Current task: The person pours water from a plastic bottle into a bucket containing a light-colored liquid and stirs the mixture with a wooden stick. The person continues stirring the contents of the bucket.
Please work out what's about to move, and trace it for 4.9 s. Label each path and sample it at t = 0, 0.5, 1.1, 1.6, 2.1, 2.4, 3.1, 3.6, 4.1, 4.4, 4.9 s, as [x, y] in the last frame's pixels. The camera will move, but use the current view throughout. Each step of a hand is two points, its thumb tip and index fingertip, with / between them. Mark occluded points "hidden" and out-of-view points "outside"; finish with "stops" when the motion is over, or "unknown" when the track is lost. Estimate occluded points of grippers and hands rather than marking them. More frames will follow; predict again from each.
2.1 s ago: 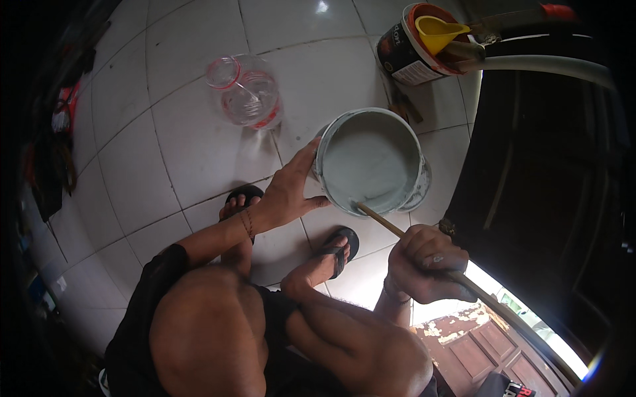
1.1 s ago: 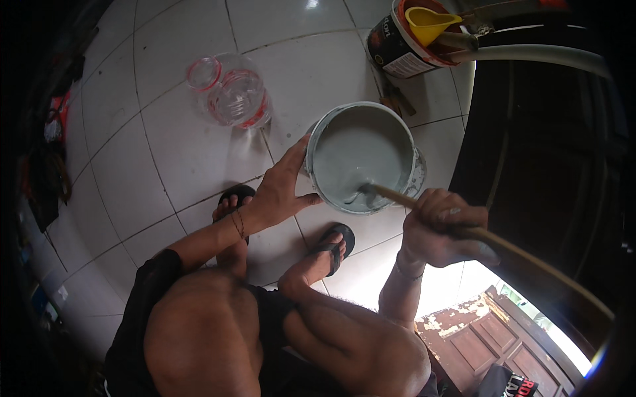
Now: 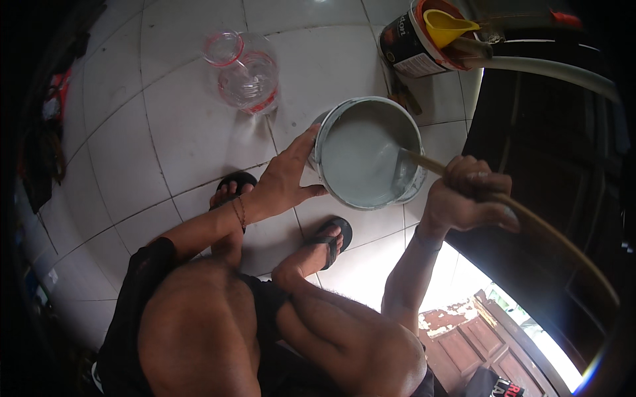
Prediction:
long wooden stirring stick: [487, 196] [481, 208] [452, 264] [476, 213] [484, 171] [466, 252] [482, 203] [487, 214] [488, 234] [484, 234] [483, 218]
right hand: [512, 233]/[472, 180] [504, 247]/[465, 191] [477, 296]/[428, 247] [492, 250]/[450, 198] [492, 210]/[448, 156] [492, 279]/[437, 236] [502, 237]/[472, 190] [511, 251]/[483, 203] [519, 243]/[488, 226] [513, 235]/[481, 227] [514, 220]/[476, 216]

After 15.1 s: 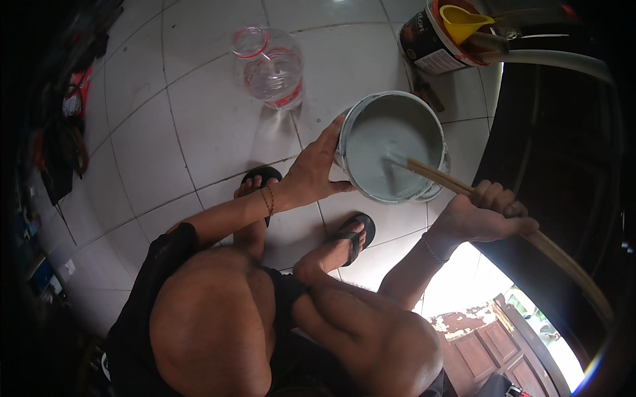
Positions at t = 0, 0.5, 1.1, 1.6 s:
right hand: [536, 226]/[502, 214] [540, 223]/[502, 216] [545, 215]/[505, 204] [532, 226]/[494, 195]

